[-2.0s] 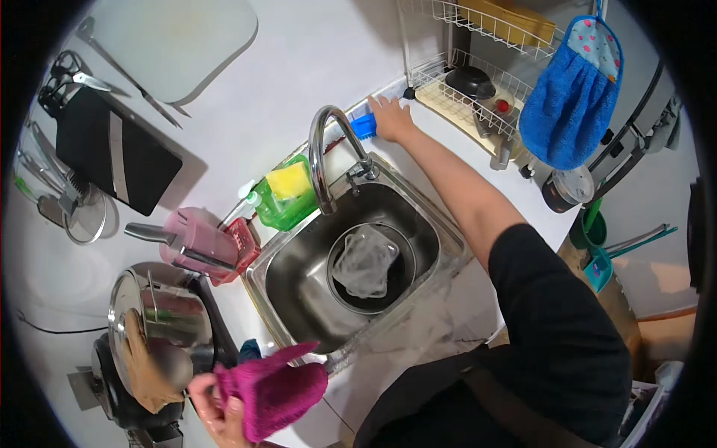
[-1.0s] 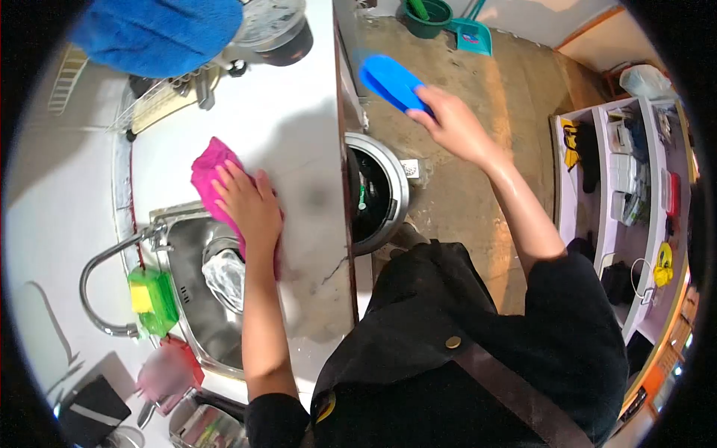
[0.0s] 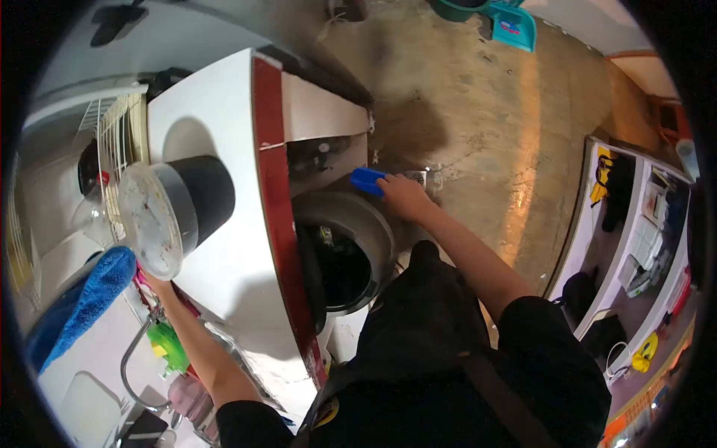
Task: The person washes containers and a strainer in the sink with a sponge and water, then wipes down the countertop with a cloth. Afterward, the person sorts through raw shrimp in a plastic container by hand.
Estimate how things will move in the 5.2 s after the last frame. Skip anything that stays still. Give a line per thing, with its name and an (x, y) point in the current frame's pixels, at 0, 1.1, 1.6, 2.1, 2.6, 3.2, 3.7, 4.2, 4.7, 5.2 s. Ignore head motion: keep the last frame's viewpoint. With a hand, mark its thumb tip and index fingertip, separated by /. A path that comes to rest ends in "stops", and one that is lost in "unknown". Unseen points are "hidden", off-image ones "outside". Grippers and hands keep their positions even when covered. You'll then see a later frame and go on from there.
magenta cleaning cloth: (143, 280) (229, 328) (229, 328) (229, 328) (229, 328) (199, 300) (130, 245) (164, 288) (217, 297) (167, 285)
blue scrub brush: (369, 181) (399, 364) (414, 388) (341, 316) hidden hidden hidden hidden hidden hidden
left hand: (145, 255)/(138, 252) (340, 413)/(342, 412) (413, 386)/(407, 380) (342, 315)/(341, 313) (417, 377)/(422, 378) (206, 321)/(181, 309) (125, 252)/(115, 251) (161, 292)/(155, 306) (237, 323)/(201, 311) (166, 294)/(150, 298)
right hand: (388, 198)/(384, 185) (409, 368)/(402, 362) (419, 395)/(415, 392) (491, 376)/(491, 376) (414, 363)/(413, 352) (233, 371)/(220, 370) (190, 331)/(178, 329) (174, 373)/(159, 371) (155, 231)/(112, 214) (110, 246)/(55, 224)

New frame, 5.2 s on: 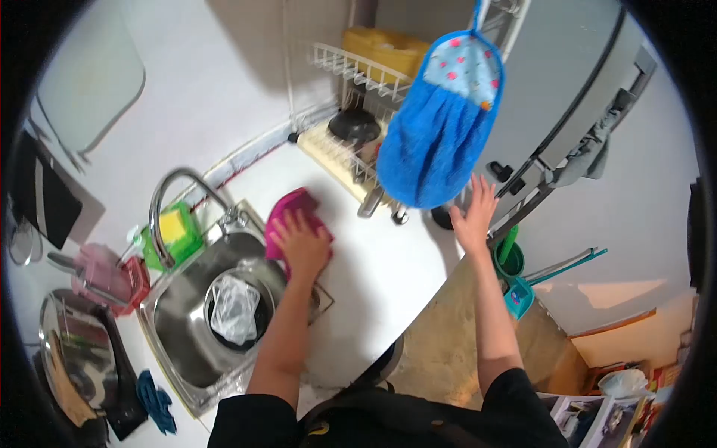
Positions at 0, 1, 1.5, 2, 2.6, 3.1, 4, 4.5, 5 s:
magenta cleaning cloth: (295, 224) (276, 206) (278, 204) (304, 179) (279, 223) (133, 446) outside outside outside
blue hand towel with patterned top: (439, 123) (515, 54) (478, 69) (479, 78) stops
dark teal rag: (155, 401) (155, 401) (155, 401) (155, 401) (155, 401) (160, 402) (170, 404) (184, 381) (263, 380)
left hand: (320, 230)/(297, 210) (299, 208)/(276, 193) (305, 211)/(287, 192) (325, 177)/(315, 161) (291, 239)/(283, 232) outside/(110, 445) outside outside (118, 447)/outside
right hand: (456, 206)/(476, 176) (510, 26)/(508, 28) (489, 104)/(493, 90) (351, 236)/(347, 233) (324, 281)/(318, 271) (173, 386)/(165, 382) (156, 399)/(145, 388) (170, 381)/(157, 369) (252, 394)/(249, 380)

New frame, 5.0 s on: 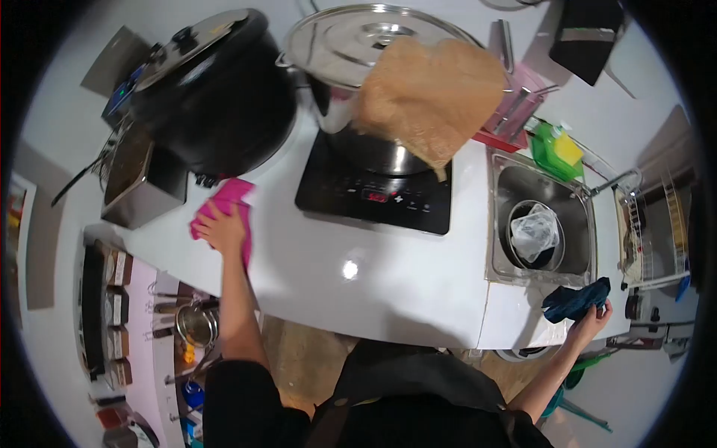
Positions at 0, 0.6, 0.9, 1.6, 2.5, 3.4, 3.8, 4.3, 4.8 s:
magenta cleaning cloth: (227, 213) (292, 143) (308, 173) (366, 282) (476, 182) stops
dark teal rag: (576, 301) (566, 315) (565, 334) (601, 321) (591, 310) stops
pink plastic pitcher holding knives: (518, 101) (518, 101) (518, 101) (518, 101) (510, 101) (515, 258) (272, 271) (248, 218) (248, 218)
red plastic tray: (501, 139) (501, 139) (501, 139) (501, 139) (501, 139) (553, 172) (582, 211) (542, 234) (546, 176)
left hand: (234, 204)/(208, 200) (307, 152)/(306, 133) (319, 107)/(310, 92) (403, 305)/(398, 273) (500, 85)/(495, 91) (493, 257)/(486, 238) (211, 271)/(214, 268) (192, 224)/(201, 236) (550, 268)/(550, 259)
right hand: (592, 305)/(604, 298) (583, 321)/(595, 308) (581, 336)/(595, 324) (616, 320)/(624, 310) (557, 203)/(555, 194) (567, 193)/(569, 198) (597, 230)/(594, 234) (555, 222)/(558, 223) (565, 179)/(560, 176)

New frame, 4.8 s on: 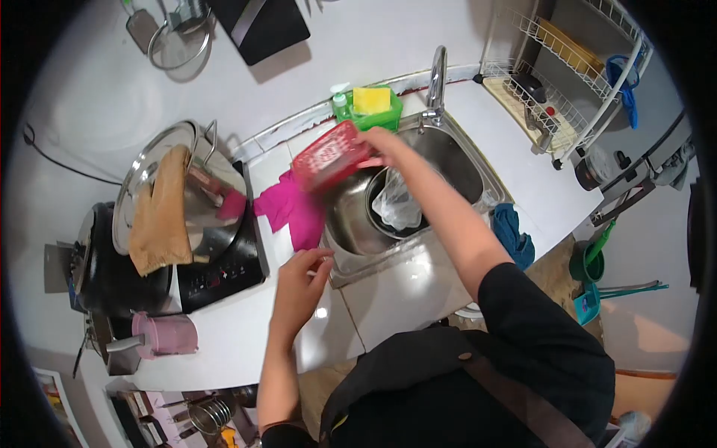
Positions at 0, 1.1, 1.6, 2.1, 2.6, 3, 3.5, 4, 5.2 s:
clear plastic container: (398, 202) (398, 202) (413, 190) (414, 191) (428, 167) (423, 178) (428, 161) (440, 162) (491, 109)
left hand: (329, 263)/(330, 252) (365, 176)/(368, 168) (408, 203)/(403, 178) (426, 202)/(420, 175) (437, 152)/(426, 148) (416, 152)/(415, 148) (394, 145)/(405, 145) (420, 178)/(418, 183) (426, 147)/(422, 151)
right hand: (354, 140)/(353, 140) (544, 281)/(550, 283) (423, 119)/(425, 121) (414, 123)/(426, 123) (443, 155)/(431, 159) (423, 150)/(407, 148) (415, 147)/(434, 133) (443, 133)/(443, 130) (527, 103)/(526, 101)

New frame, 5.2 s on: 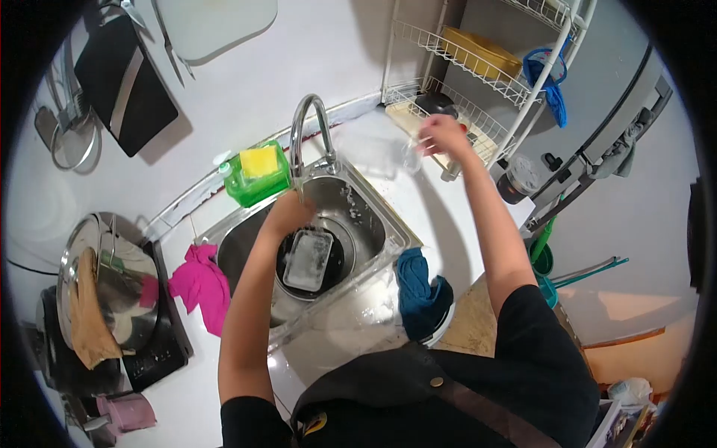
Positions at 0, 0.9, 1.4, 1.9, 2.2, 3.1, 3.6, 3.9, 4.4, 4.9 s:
clear plastic container: (379, 151) (422, 95) stops
clear plastic container: (307, 260) (315, 233) (296, 227) (314, 229) (314, 220) (372, 146) (415, 92) stops
black bowl: (311, 262) (311, 262) (311, 262) (311, 262) (311, 262) (311, 262) (313, 256) (314, 259) (309, 256) (323, 251)
left hand: (311, 209)/(308, 213) (305, 230)/(304, 217) (306, 265)/(312, 256) (317, 220)/(316, 222) (304, 202)/(300, 209) (331, 227)/(335, 230) (328, 251)/(318, 233) (332, 280)/(332, 271) (338, 279)/(334, 261) (321, 222)/(324, 220)
right hand: (422, 133)/(422, 130) (310, 196)/(311, 191) (323, 201)/(313, 202) (317, 213)/(304, 215) (330, 181)/(325, 193) (392, 119)/(396, 120) (428, 97)/(426, 93) (404, 113)/(398, 110) (284, 214)/(291, 231) (310, 190)/(318, 190)

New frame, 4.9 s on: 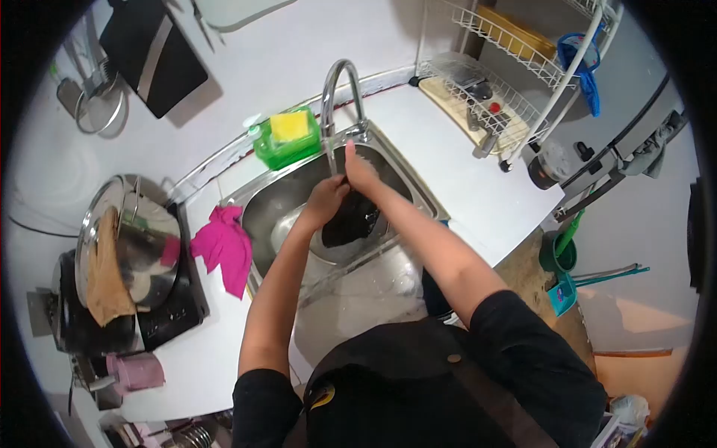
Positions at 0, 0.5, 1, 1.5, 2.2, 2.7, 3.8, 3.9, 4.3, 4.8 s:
black bowl: (350, 215) (313, 194) (355, 196) (343, 204) (399, 146) (496, 97) (500, 104) stops
round metal mesh strainer: (342, 230) (342, 230) (342, 230) (342, 230) (342, 230) (342, 230) (334, 201) (337, 191) (313, 200) (329, 192)
left hand: (349, 186)/(352, 184) (277, 202)/(287, 193) (347, 228)/(335, 203) (332, 184)/(336, 177) (344, 202)/(354, 199) (358, 207)/(360, 207) (342, 172)/(346, 172) (323, 171)/(329, 169) (273, 190)/(285, 188) (303, 172)/(309, 173)
right hand: (340, 155)/(347, 156) (326, 178)/(328, 156) (379, 174)/(372, 172) (333, 158)/(330, 158) (447, 115)/(441, 133) (516, 104)/(513, 111) (339, 175)/(338, 161) (313, 191)/(315, 169) (316, 145)/(313, 153) (313, 140)/(312, 150)

